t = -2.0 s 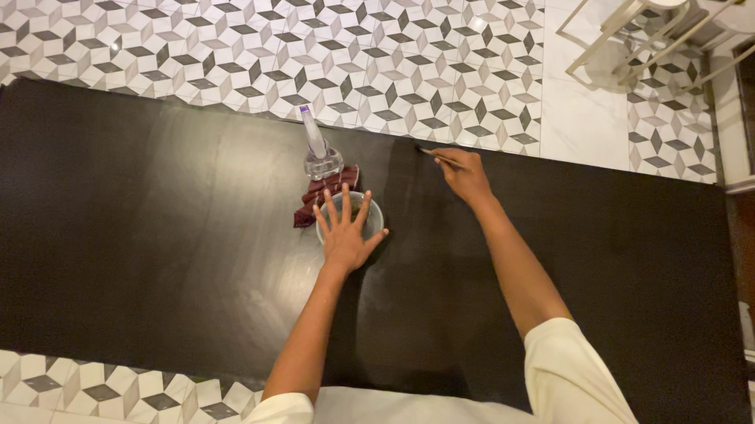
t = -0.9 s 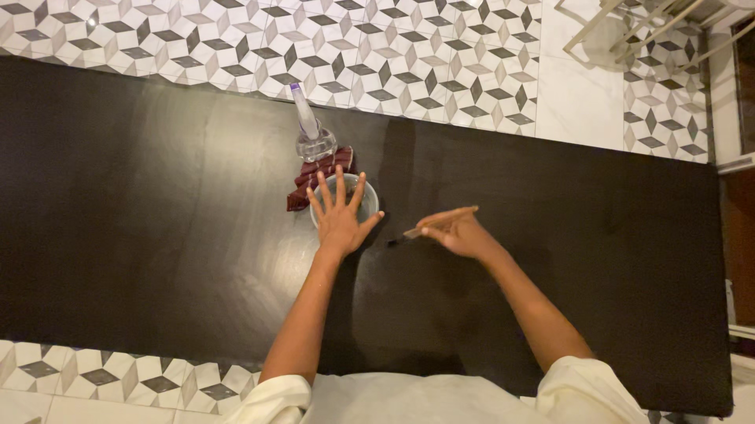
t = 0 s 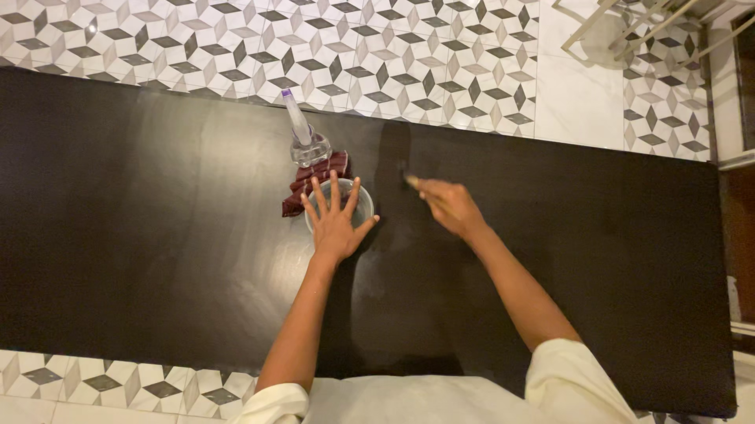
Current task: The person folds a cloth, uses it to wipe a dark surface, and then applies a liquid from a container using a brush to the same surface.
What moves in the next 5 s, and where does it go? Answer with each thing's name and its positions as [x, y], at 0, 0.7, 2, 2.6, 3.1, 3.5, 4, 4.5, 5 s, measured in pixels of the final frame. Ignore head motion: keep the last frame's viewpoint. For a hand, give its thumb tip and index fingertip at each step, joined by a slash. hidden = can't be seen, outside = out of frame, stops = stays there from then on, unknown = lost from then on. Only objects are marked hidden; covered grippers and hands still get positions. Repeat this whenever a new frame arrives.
wooden-handled brush with dark bristles: [427, 192] [458, 195] [433, 252] [444, 146] [433, 168] [436, 244] [467, 182] [445, 144] [444, 226]
right hand: [425, 195]/[415, 180] [447, 200]/[444, 193] [427, 256]/[418, 246] [437, 148]/[435, 141] [427, 167]/[419, 154] [426, 247]/[415, 235] [457, 185]/[453, 177] [440, 145]/[435, 135] [437, 227]/[424, 215]

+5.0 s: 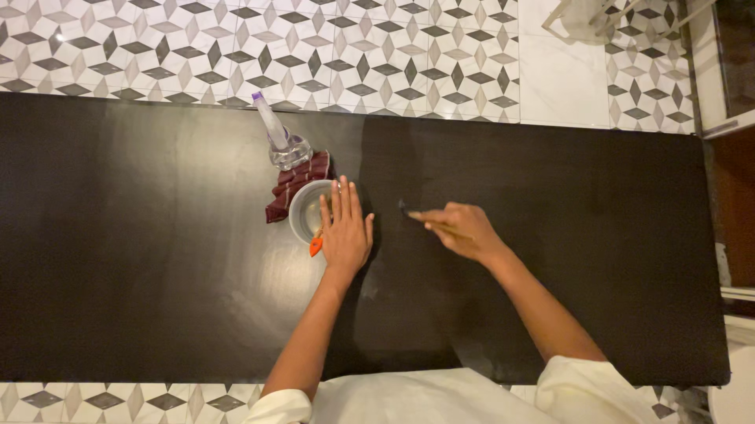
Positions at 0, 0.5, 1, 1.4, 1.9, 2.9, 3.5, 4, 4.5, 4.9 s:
wooden-handled brush with dark bristles: [434, 224] [446, 199] [421, 140] [421, 207] [454, 215] [437, 195] [469, 179] [440, 137] [450, 217] [460, 230]
right hand: [427, 226]/[414, 215] [439, 204]/[433, 196] [420, 144]/[412, 134] [420, 213]/[408, 201] [444, 222]/[439, 214] [430, 196]/[420, 185] [458, 184]/[455, 176] [437, 139]/[431, 129] [441, 216]/[430, 207] [450, 232]/[445, 223]

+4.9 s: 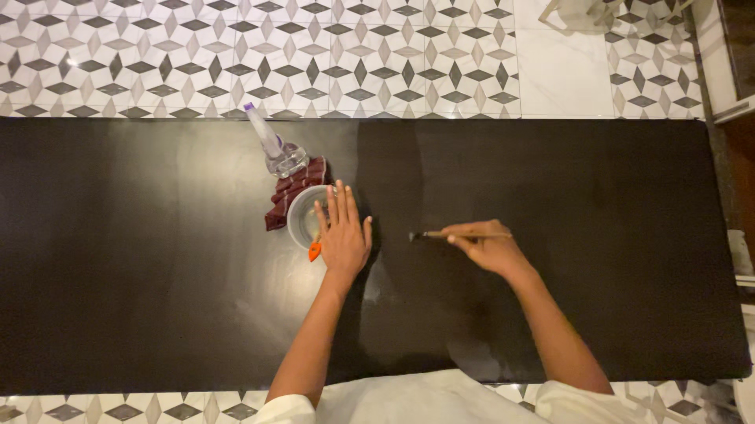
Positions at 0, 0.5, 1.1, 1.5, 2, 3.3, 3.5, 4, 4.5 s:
wooden-handled brush with dark bristles: [460, 234] [454, 243] [444, 227] [435, 217] [389, 230] [389, 205] [401, 193] [387, 198] [414, 192]
left hand: [368, 217]/[345, 187] [390, 247]/[379, 216] [362, 252]/[316, 220] [356, 239]/[333, 213] [358, 244]/[333, 217] [363, 247]/[344, 229] [363, 248]/[344, 229] [362, 246]/[341, 226] [360, 245]/[338, 222]
right hand: [450, 238]/[445, 228] [448, 244]/[442, 231] [430, 223]/[432, 214] [418, 214]/[420, 207] [380, 230]/[379, 223] [382, 216]/[383, 208] [390, 199]/[391, 192] [379, 202]/[378, 197] [400, 192]/[401, 183]

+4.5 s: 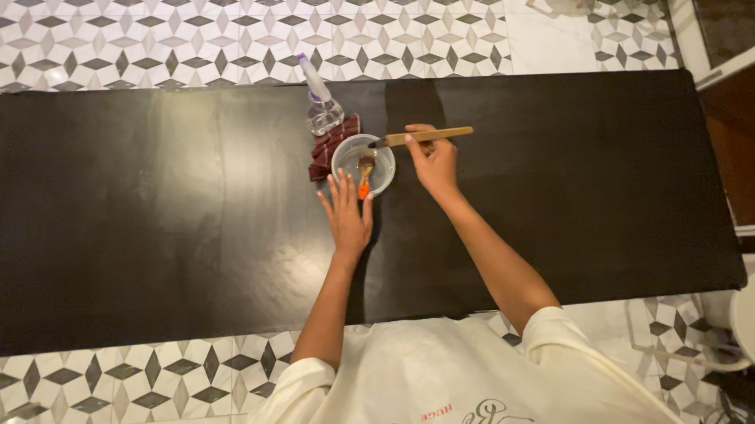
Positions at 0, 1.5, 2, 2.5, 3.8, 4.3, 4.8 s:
wooden-handled brush with dark bristles: [421, 137] [471, 79] [529, 74] [561, 71] [562, 113] [565, 97] [570, 130]
left hand: [370, 195]/[348, 175] [403, 159]/[377, 138] [405, 158]/[382, 136] [410, 159]/[385, 139] [501, 138]/[487, 117] [500, 143]/[487, 119] [499, 148]/[487, 128]
right hand: [408, 137]/[408, 129] [460, 79]/[463, 78] [517, 74]/[521, 71] [551, 70]/[553, 68] [552, 113]/[549, 106] [555, 101]/[550, 95] [561, 131]/[559, 122]

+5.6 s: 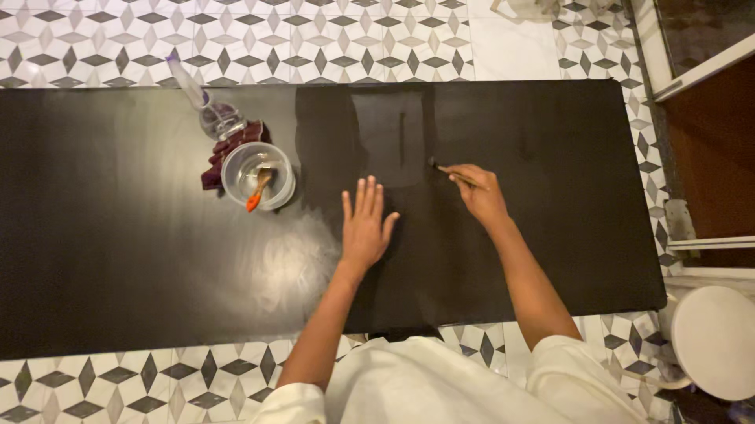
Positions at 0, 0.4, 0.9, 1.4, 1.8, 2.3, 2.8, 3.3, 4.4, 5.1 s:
wooden-handled brush with dark bristles: [455, 174] [457, 197] [442, 183] [418, 180] [402, 189] [398, 208] [393, 174] [391, 134] [391, 179] [386, 148]
left hand: [395, 214]/[376, 185] [328, 200]/[306, 175] [375, 202]/[363, 172] [413, 184]/[414, 176] [403, 183]/[410, 168] [412, 208]/[413, 203] [412, 186]/[410, 181] [401, 148]/[401, 143] [393, 169]/[404, 153] [396, 155]/[396, 157]
right hand: [452, 175]/[449, 169] [449, 198]/[445, 190] [439, 187]/[437, 179] [450, 186]/[452, 158] [447, 155]/[451, 130] [448, 150]/[458, 126] [448, 145]/[458, 119] stops

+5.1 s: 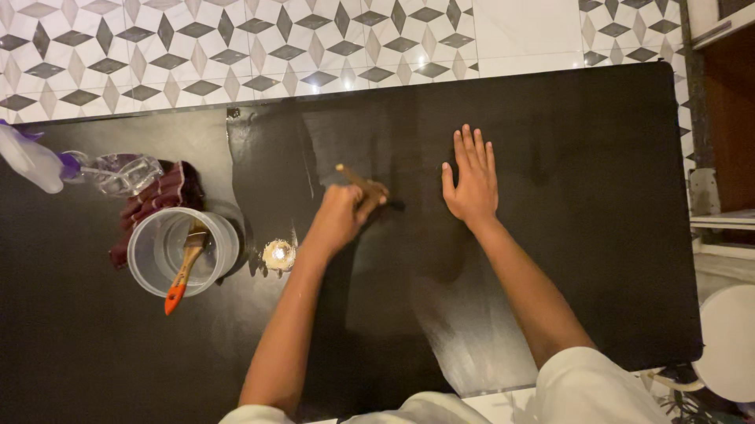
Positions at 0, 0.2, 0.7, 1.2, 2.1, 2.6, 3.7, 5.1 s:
wooden-handled brush with dark bristles: [367, 186] [358, 151] [376, 139] [377, 239] [378, 125] [374, 162] [364, 157] [345, 207]
left hand: [380, 197]/[380, 197] [377, 157]/[380, 151] [377, 127]/[386, 114] [383, 233]/[399, 214] [381, 124]/[386, 111] [368, 158]/[377, 143] [372, 155]/[377, 145] [356, 203]/[361, 192]

